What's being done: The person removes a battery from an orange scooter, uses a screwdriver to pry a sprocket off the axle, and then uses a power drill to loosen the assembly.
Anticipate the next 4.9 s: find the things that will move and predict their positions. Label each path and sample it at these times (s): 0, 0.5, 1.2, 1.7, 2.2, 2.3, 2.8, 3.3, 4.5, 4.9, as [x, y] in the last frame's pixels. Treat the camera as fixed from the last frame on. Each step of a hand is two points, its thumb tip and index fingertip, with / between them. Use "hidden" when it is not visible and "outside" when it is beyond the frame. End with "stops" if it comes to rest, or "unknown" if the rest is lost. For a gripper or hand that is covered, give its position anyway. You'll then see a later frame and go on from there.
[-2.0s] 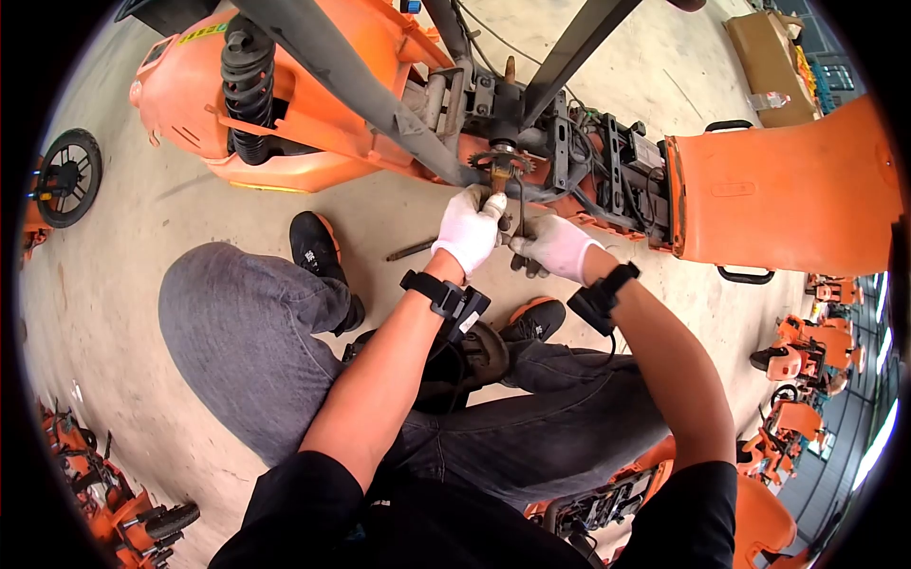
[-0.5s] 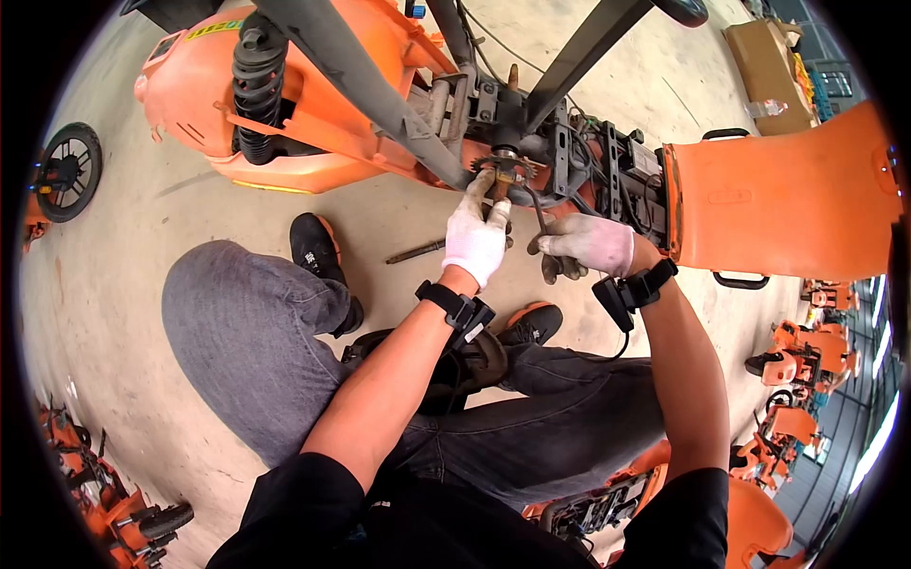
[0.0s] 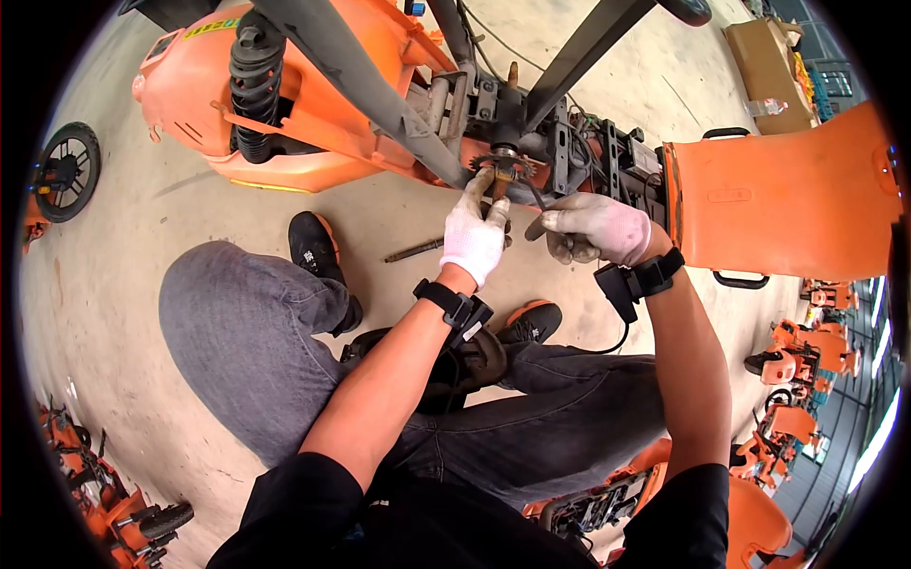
metal combination wrench: [544, 211] [524, 209] [539, 212] [521, 207] [529, 216] [533, 219] [531, 213] [523, 207] [622, 271] [550, 310]
right hand: [544, 219]/[548, 244] [526, 253]/[522, 238] [539, 219]/[532, 234] [510, 225]/[507, 228] [524, 236]/[521, 232] [527, 239]/[520, 236] [529, 224]/[524, 248] [524, 221]/[526, 220] [636, 283]/[635, 285] [552, 328]/[547, 326]

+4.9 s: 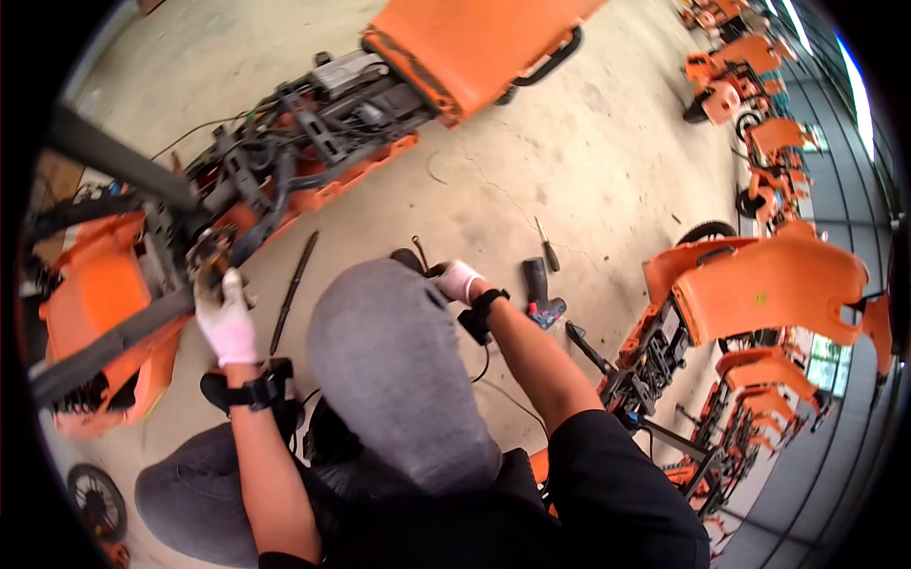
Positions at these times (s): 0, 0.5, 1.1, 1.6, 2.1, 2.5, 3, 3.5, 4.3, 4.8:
metal combination wrench: [423, 259] [468, 252] stops
cordless power drill: [541, 296] [533, 310] [529, 303] [572, 216] [319, 168] [231, 221] [248, 220] [248, 208] [245, 207] [264, 188]
right hand: [428, 279]/[428, 277] [551, 275]/[530, 284] [514, 314]/[523, 302] [533, 245]/[536, 223] [359, 207]/[346, 169] [295, 233]/[268, 202] [298, 233]/[275, 219] [292, 223]/[275, 217] [279, 229]/[271, 218] [298, 218]/[275, 205]

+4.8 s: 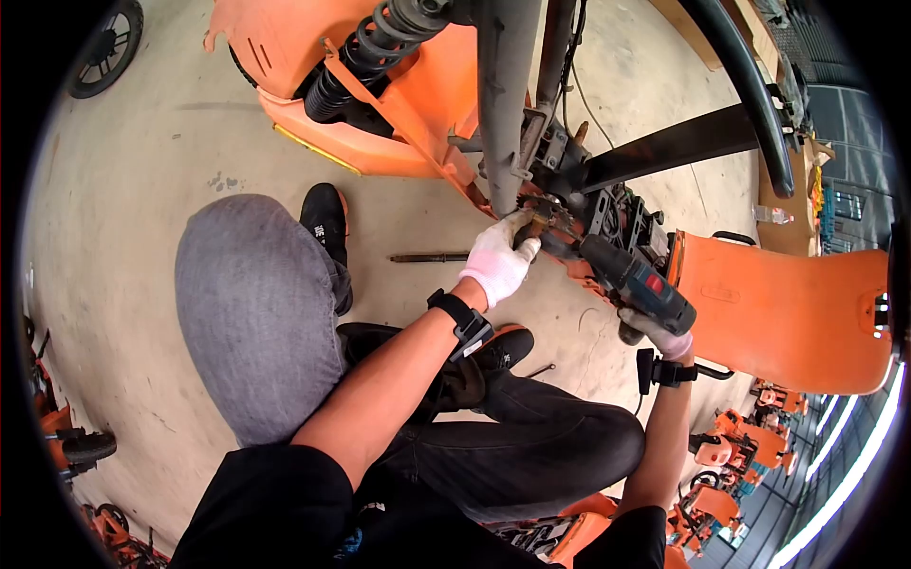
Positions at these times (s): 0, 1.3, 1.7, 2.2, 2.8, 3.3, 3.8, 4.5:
metal combination wrench: [538, 373] [538, 373] [538, 373] [538, 373] [538, 373] [534, 371] [605, 330] [567, 260]
cordless power drill: [643, 289] [647, 271] [647, 273] [657, 304] [561, 393] [533, 409] hidden hidden
right hand: [623, 313]/[622, 288] [635, 297]/[624, 285] [634, 298]/[620, 285] [637, 328]/[630, 306] [538, 408]/[550, 409] [522, 376]/[521, 380] [605, 346]/[601, 340] [573, 278]/[556, 281]

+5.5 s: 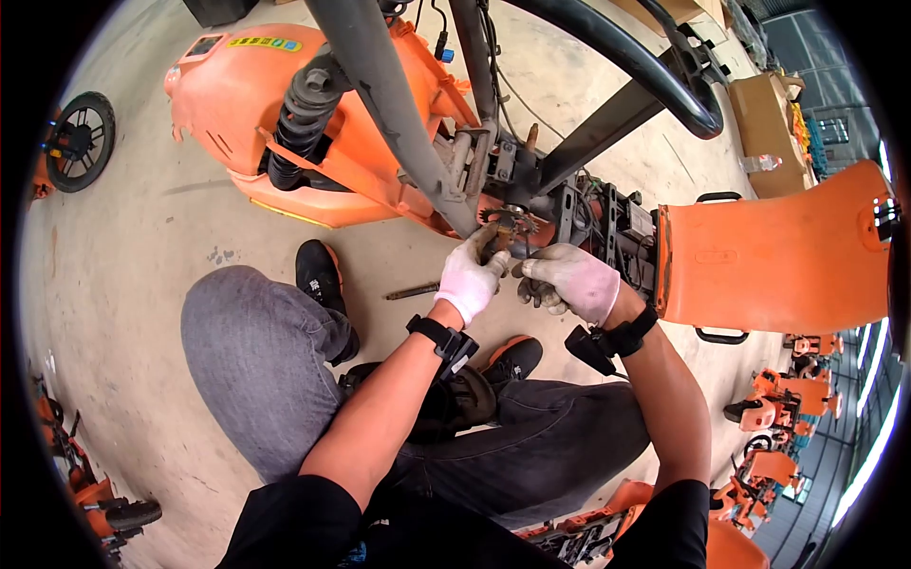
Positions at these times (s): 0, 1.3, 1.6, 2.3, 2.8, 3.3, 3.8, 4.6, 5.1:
metal combination wrench: [530, 260] [538, 253] [537, 248] [539, 266] [545, 273] [530, 266] [527, 270] [549, 268] [525, 272]
right hand: [523, 267]/[520, 285] [544, 270]/[528, 272] [547, 255]/[543, 279] [537, 282]/[539, 283] [543, 279]/[541, 285] [521, 275]/[521, 289] [517, 287]/[522, 292] [551, 284]/[553, 287] [508, 286]/[525, 298]

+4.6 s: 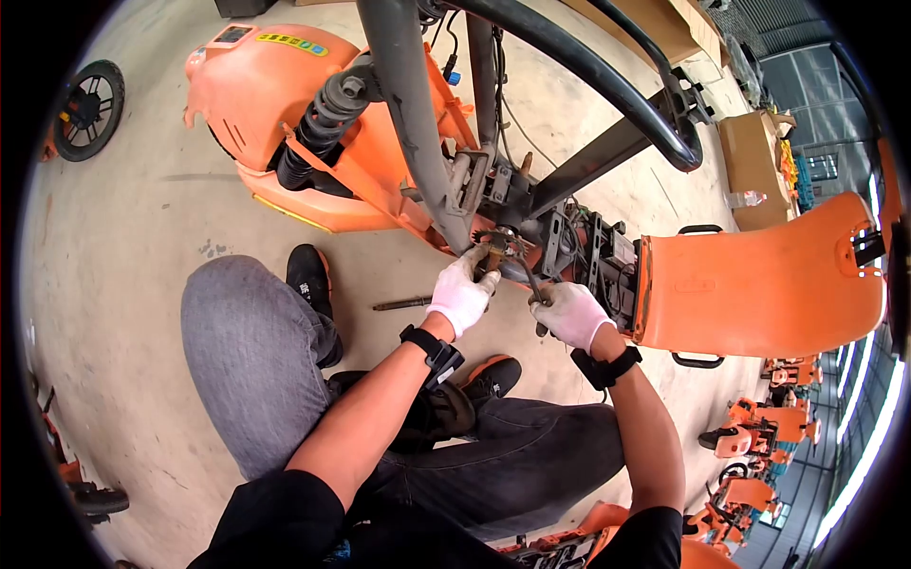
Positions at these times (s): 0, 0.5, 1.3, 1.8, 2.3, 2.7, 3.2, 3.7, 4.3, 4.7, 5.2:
metal combination wrench: [535, 287] [512, 289] [527, 276] [526, 282] [517, 277] [514, 283] [522, 276] [528, 280] [517, 283] [520, 282] [526, 288]
right hand: [537, 302]/[538, 305] [497, 301]/[511, 314] [515, 287]/[508, 287] [525, 288]/[515, 297] [507, 275]/[505, 293] [505, 288]/[503, 294] [511, 281]/[512, 286] [526, 288]/[527, 304] [512, 288]/[512, 299] [515, 289]/[523, 286] [522, 299]/[521, 303]

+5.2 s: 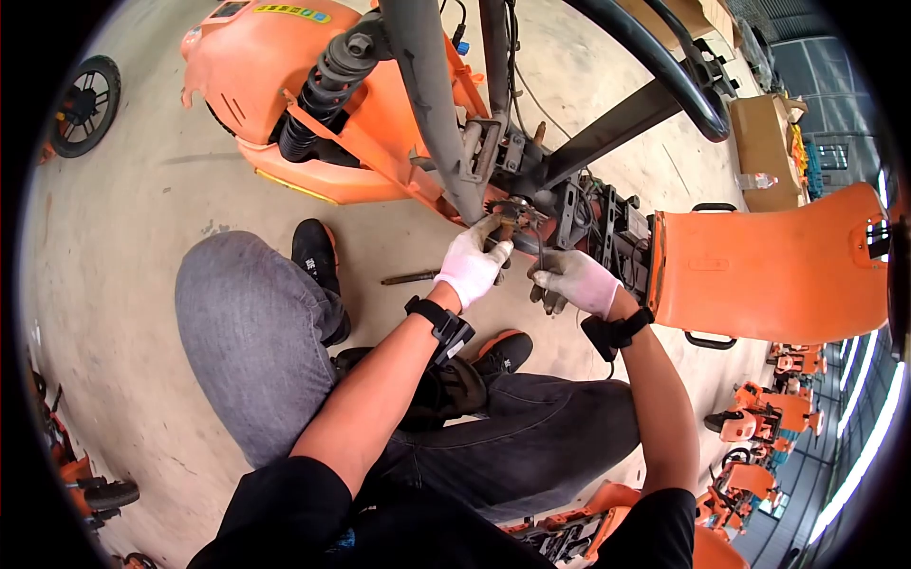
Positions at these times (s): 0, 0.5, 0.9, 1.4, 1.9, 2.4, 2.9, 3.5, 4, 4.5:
right hand: [537, 271]/[535, 276] [532, 262]/[526, 272] [517, 259]/[518, 274] [530, 254]/[531, 254] [541, 259]/[541, 259] [524, 252]/[520, 273] [519, 268]/[518, 273] [547, 265]/[548, 271] [523, 263]/[541, 270] [536, 259]/[540, 256]

